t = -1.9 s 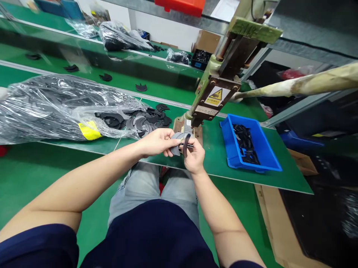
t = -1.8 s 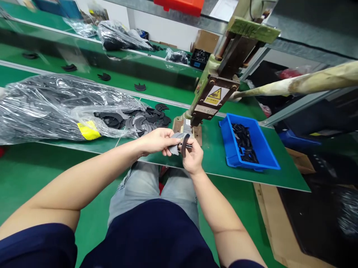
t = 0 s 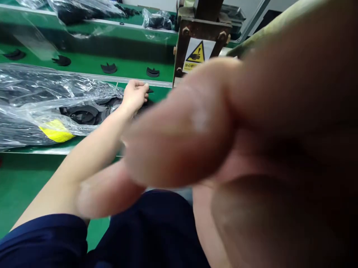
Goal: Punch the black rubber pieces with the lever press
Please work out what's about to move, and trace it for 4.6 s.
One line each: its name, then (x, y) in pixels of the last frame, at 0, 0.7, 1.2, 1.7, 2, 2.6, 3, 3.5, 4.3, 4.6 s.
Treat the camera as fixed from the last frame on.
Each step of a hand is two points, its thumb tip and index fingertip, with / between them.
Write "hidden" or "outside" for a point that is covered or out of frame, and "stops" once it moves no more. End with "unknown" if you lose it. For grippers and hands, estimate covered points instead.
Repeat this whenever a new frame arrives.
black rubber crescent assembly: (145, 93) (134, 70) hidden hidden hidden hidden hidden hidden hidden hidden
small black strip: hidden hidden hidden hidden hidden hidden hidden (232, 125) (176, 150) (169, 126)

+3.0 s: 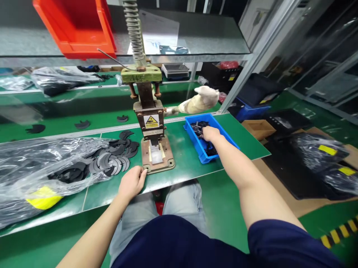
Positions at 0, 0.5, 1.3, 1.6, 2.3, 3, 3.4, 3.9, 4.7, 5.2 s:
tape-wrapped press lever: (193, 104) (193, 104) (193, 104) (193, 104) (179, 129) (178, 137) (179, 137) (179, 137) (178, 139) (180, 140)
small black strip: hidden (193, 147) (156, 180) (147, 162) (154, 147) hidden hidden hidden hidden hidden
black rubber crescent piece: hidden hidden hidden hidden hidden (126, 132) (129, 130) (134, 139) (144, 144) (151, 146)
left hand: (145, 171)/(142, 175) (144, 172)/(143, 170) (156, 183)/(154, 183) (148, 163)/(148, 159) (150, 149)/(152, 149) (125, 133)/(125, 131) (131, 136)/(128, 130) (132, 140)/(134, 138) (150, 145)/(143, 150) (155, 145)/(149, 147)
right hand: (199, 136)/(202, 132) (195, 149)/(196, 147) (158, 182)/(155, 181) (178, 149)/(177, 140) (179, 146)/(186, 148) (178, 166)/(181, 168) (179, 164)/(182, 167) (177, 165)/(181, 167) stops

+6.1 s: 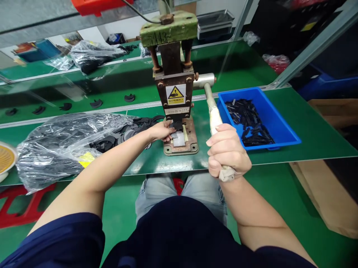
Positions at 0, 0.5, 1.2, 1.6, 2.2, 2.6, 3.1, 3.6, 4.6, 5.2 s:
tape-wrapped press lever: (215, 121) (213, 122) (212, 120) (210, 121) (206, 121) (207, 120) (206, 118) (262, 46) stops
black rubber crescent piece: (176, 129) (176, 130) (176, 130) (176, 130) (176, 130) (176, 130) (176, 130) (162, 139) (163, 156) (159, 155)
grey-black rubber crescent piece: hidden (157, 118) (158, 109) (168, 131) (168, 129) (167, 130) (167, 130) (149, 141) (148, 158) (146, 156)
left hand: (180, 130)/(176, 129) (153, 115)/(152, 115) (160, 113)/(159, 114) (170, 124)/(169, 128) (172, 128)/(168, 129) (174, 129)/(165, 130) (175, 130)/(168, 131) (158, 137)/(152, 140) (161, 154)/(154, 154) (159, 150)/(153, 150)
right hand: (209, 159)/(211, 161) (208, 157)/(211, 160) (208, 157)/(212, 160) (208, 156)/(212, 160) (206, 156)/(213, 159) (208, 156)/(213, 159) (211, 154)/(217, 154) (192, 128)/(200, 115) (163, 156)/(167, 152) (167, 156)/(166, 151)

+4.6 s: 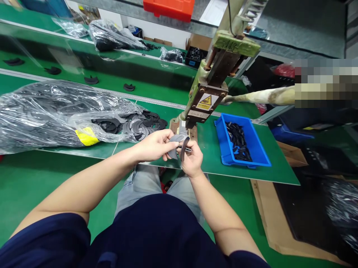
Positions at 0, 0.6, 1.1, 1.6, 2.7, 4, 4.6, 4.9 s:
tape-wrapped press lever: (285, 95) (285, 95) (285, 95) (285, 95) (285, 95) (285, 95) (272, 115) (234, 131)
black rubber crescent piece: (185, 147) (181, 146) (179, 147) (169, 111) (160, 91) hidden hidden hidden
grey-black rubber crescent piece: (175, 145) (174, 143) (179, 147) (168, 111) (160, 91) hidden hidden hidden
small black strip: hidden hidden hidden hidden (234, 143) (189, 149) (184, 133) (185, 132)
left hand: (184, 145)/(173, 145) (181, 142)/(170, 141) (179, 144)/(171, 142) (168, 109)/(165, 110) (165, 145)/(162, 153) (184, 149)/(182, 146) (182, 132)/(183, 133) (183, 133)/(184, 134)
right hand: (178, 149)/(180, 147) (180, 150)/(179, 146) (179, 152)/(177, 149) (196, 157)/(195, 150) (240, 134)/(241, 137) (201, 149)/(201, 154) (289, 124)/(276, 130) (227, 160)/(229, 165)

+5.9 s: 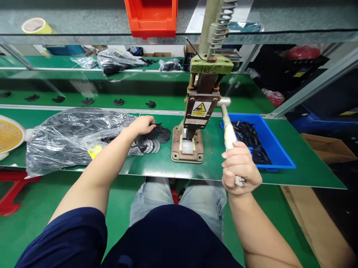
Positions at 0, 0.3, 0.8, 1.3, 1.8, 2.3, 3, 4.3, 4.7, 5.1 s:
tape-wrapped press lever: (230, 136) (229, 137) (230, 137) (230, 138) (231, 136) (229, 136) (230, 137) hidden (279, 93) (279, 93)
black rubber crescent piece: (157, 125) (161, 134) (179, 135) (186, 136) (186, 138) (186, 138) (186, 138) (185, 139) (184, 150) (186, 159)
grey-black rubber crescent piece: hidden hidden hidden hidden hidden (165, 134) (177, 137) (179, 139) (177, 149) (179, 156)
left hand: (155, 127)/(155, 125) (164, 135)/(156, 133) (181, 137)/(173, 136) (189, 139)/(181, 138) (188, 140)/(187, 138) (162, 134)/(167, 128) (180, 138)/(176, 137) (185, 138)/(178, 139) (182, 148)/(173, 150) (186, 157)/(175, 157)

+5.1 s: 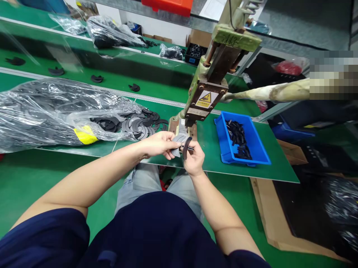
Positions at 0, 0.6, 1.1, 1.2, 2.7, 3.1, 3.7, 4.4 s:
black rubber crescent piece: (187, 147) (183, 146) (181, 137) (170, 128) (162, 93) (162, 93) hidden hidden
grey-black rubber crescent piece: (178, 144) (180, 146) (177, 137) (169, 128) (162, 93) (162, 93) hidden hidden
small black strip: hidden hidden hidden hidden (231, 144) (242, 142) (171, 151) (170, 153)
left hand: (186, 145)/(174, 145) (183, 143)/(172, 147) (178, 135)/(170, 138) (173, 126)/(166, 130) (167, 141)/(164, 149) (167, 143)/(164, 150) (168, 151)/(172, 150) (168, 147)/(168, 149)
right hand: (182, 148)/(182, 146) (183, 151)/(181, 148) (190, 150)/(190, 143) (195, 151)/(195, 143) (226, 146)/(228, 146) (244, 145)/(239, 140) (169, 150)/(171, 150) (169, 155)/(168, 154)

